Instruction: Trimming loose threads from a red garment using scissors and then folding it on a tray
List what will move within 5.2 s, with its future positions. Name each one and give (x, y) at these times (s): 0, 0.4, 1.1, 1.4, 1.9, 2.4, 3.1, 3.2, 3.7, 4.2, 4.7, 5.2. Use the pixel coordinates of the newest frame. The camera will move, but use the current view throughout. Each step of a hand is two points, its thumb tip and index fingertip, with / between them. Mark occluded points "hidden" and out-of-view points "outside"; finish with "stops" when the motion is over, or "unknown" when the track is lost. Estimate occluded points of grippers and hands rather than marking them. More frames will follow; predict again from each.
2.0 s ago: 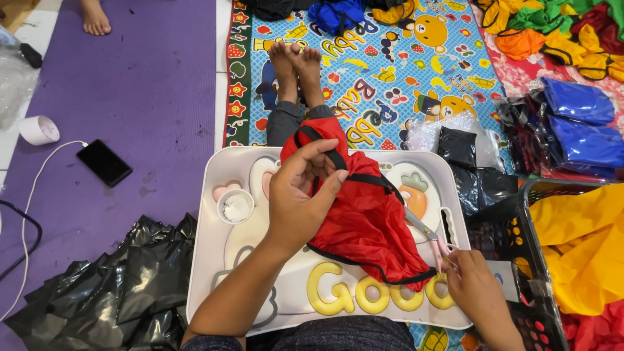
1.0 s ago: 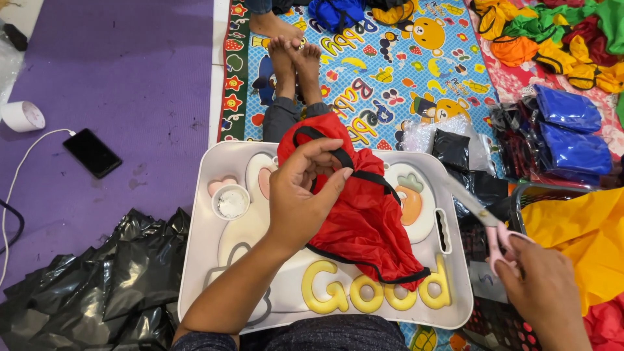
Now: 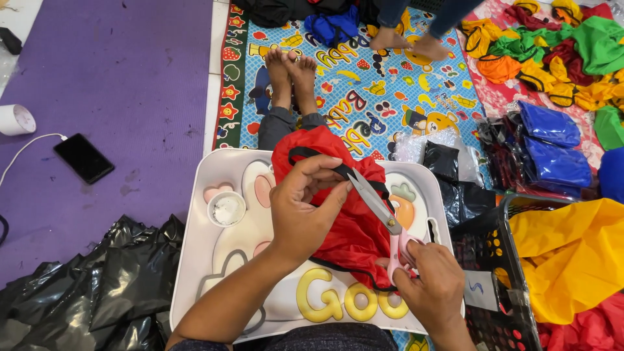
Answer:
pink-handled scissors: (393, 226) (400, 222) (417, 219) (423, 216) (430, 218) (435, 219) (433, 220) (440, 219) (431, 221) stops
left hand: (348, 190)/(337, 163) (351, 190)/(340, 161) (346, 189)/(342, 157) (346, 191)/(345, 158) stops
right hand: (402, 265)/(404, 249) (410, 256)/(413, 245) (426, 248)/(436, 237) (435, 245)/(446, 234) (445, 241)/(456, 234) (450, 246)/(459, 239) (451, 249)/(456, 243) (453, 251)/(460, 242) (450, 255)/(455, 244) (449, 260)/(455, 245) stops

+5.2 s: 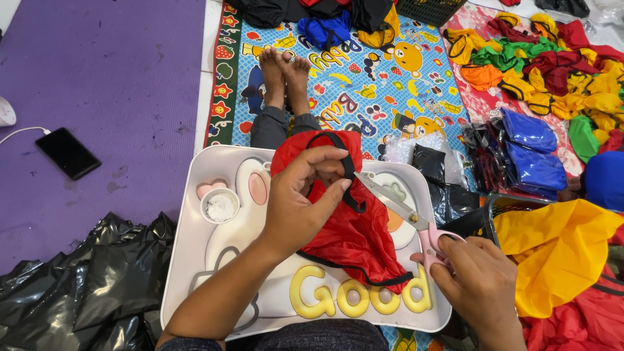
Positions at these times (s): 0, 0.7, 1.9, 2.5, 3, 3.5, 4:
red garment with black trim: (346, 220) (349, 219) (344, 215) (345, 215) (350, 211) (336, 201) (343, 197)
pink-handled scissors: (418, 222) (421, 225) (419, 243) (415, 244) (409, 236) (416, 227) (416, 227)
left hand: (346, 188)/(343, 155) (346, 187)/(347, 157) (323, 180)/(326, 156) (315, 184)/(316, 158) (318, 176)/(316, 159) (336, 176)/(329, 162) (340, 175)/(342, 167)
right hand: (434, 258)/(439, 245) (427, 260)/(436, 249) (426, 278)/(432, 279) (421, 276)/(428, 276) (413, 257)/(421, 246) (350, 173)/(352, 172) (353, 167)/(351, 167)

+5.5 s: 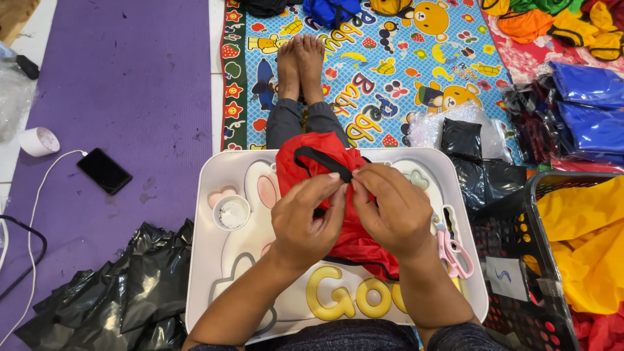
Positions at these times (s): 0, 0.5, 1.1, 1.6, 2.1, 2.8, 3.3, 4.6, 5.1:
red garment with black trim: (347, 207) (346, 207) (347, 208) (338, 215) (338, 217) (338, 204) (343, 204) (338, 220) (345, 205)
left hand: (342, 180)/(336, 170) (338, 181)/(332, 171) (340, 185)/(329, 170) (331, 180)/(314, 161) (333, 183)/(313, 164) (292, 173)/(268, 140) (316, 173)/(315, 161) (316, 198)/(329, 186) (317, 184)/(326, 186)
right hand: (358, 171)/(356, 172) (366, 173)/(364, 177) (367, 175)/(370, 179) (346, 185)/(348, 188) (350, 185)/(348, 190) (406, 165)/(403, 174) (404, 170)/(398, 180) (388, 184)/(408, 156) (410, 177)/(410, 185)

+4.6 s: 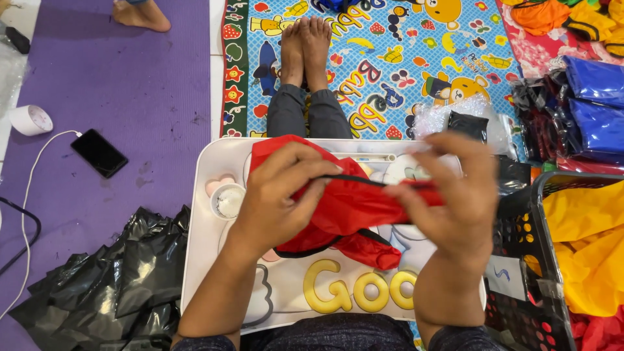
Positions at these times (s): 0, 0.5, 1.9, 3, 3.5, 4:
red garment with black trim: (343, 205) (351, 189) (356, 146) (327, 197) (330, 206) (330, 203)
left hand: (320, 181)/(335, 169) (322, 166)/(332, 169) (321, 159)/(321, 158) (325, 161)/(331, 160) (325, 155)/(337, 177) (323, 147)/(336, 150)
right hand: (397, 169)/(421, 139) (420, 162)/(420, 170) (458, 152)/(476, 154) (359, 167)/(359, 149) (347, 155)/(346, 153) (355, 146)/(352, 146)

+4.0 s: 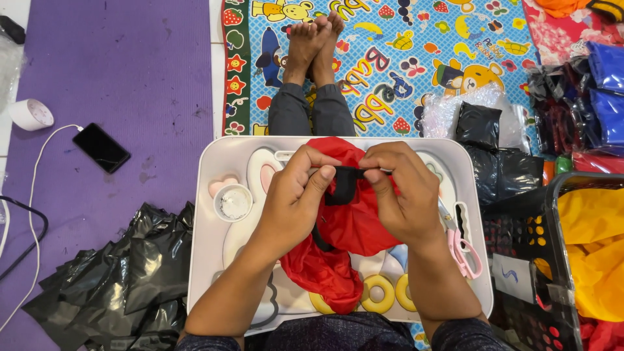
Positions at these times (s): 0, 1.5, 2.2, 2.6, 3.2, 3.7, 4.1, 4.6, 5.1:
red garment with black trim: (337, 224) (334, 226) (330, 229) (319, 233) (330, 238) (323, 241) stops
pink-handled scissors: (450, 225) (450, 225) (458, 225) (463, 224) (422, 240) (395, 227) (393, 231) (397, 232) (383, 231)
left hand: (330, 165)/(343, 166) (329, 175)/(344, 156) (323, 171)/(338, 161) (321, 175)/(339, 163) (336, 185)/(348, 176) (336, 195)/(348, 185) (336, 196)/(348, 184) (337, 198)/(350, 188) (338, 202)/(350, 190)
right hand: (364, 166)/(361, 165) (478, 219)/(490, 214) (464, 256)/(475, 244) (475, 260)/(488, 251) (413, 280)/(435, 241) (429, 253)/(433, 228) (427, 248)/(436, 234) (430, 254)/(437, 237) (416, 255)/(426, 229)

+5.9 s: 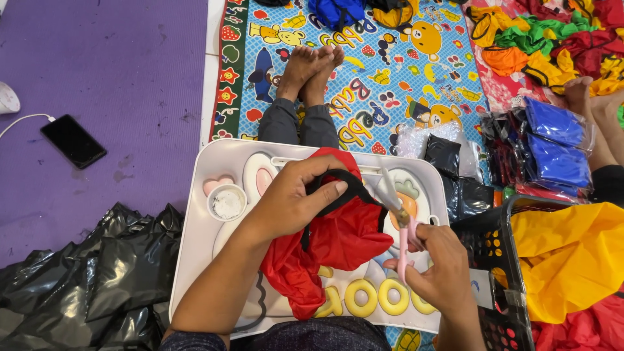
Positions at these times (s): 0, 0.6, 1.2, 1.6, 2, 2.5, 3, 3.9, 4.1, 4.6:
red garment with black trim: (326, 233) (327, 233) (327, 233) (327, 233) (327, 231) (325, 230) (328, 227) (325, 184) (326, 184) (323, 180)
pink-handled scissors: (403, 217) (397, 217) (414, 215) (402, 215) (416, 213) (406, 209) (432, 206) (402, 238) stops
left hand: (340, 190)/(352, 182) (341, 189)/(354, 179) (342, 189)/(354, 182) (342, 191)/(356, 179) (343, 189)/(353, 179) (345, 189)/(356, 175) (346, 189)/(355, 175) (350, 190)/(351, 192) (354, 186)/(347, 193) (349, 184)/(343, 195)
right hand: (388, 261)/(408, 233) (389, 253)/(410, 235) (404, 249)/(422, 233) (402, 248)/(419, 230) (414, 248)/(425, 232) (404, 241)/(426, 227) (424, 246)/(437, 234) (389, 280)/(408, 258) (399, 273)/(414, 257) (398, 276)/(413, 260)

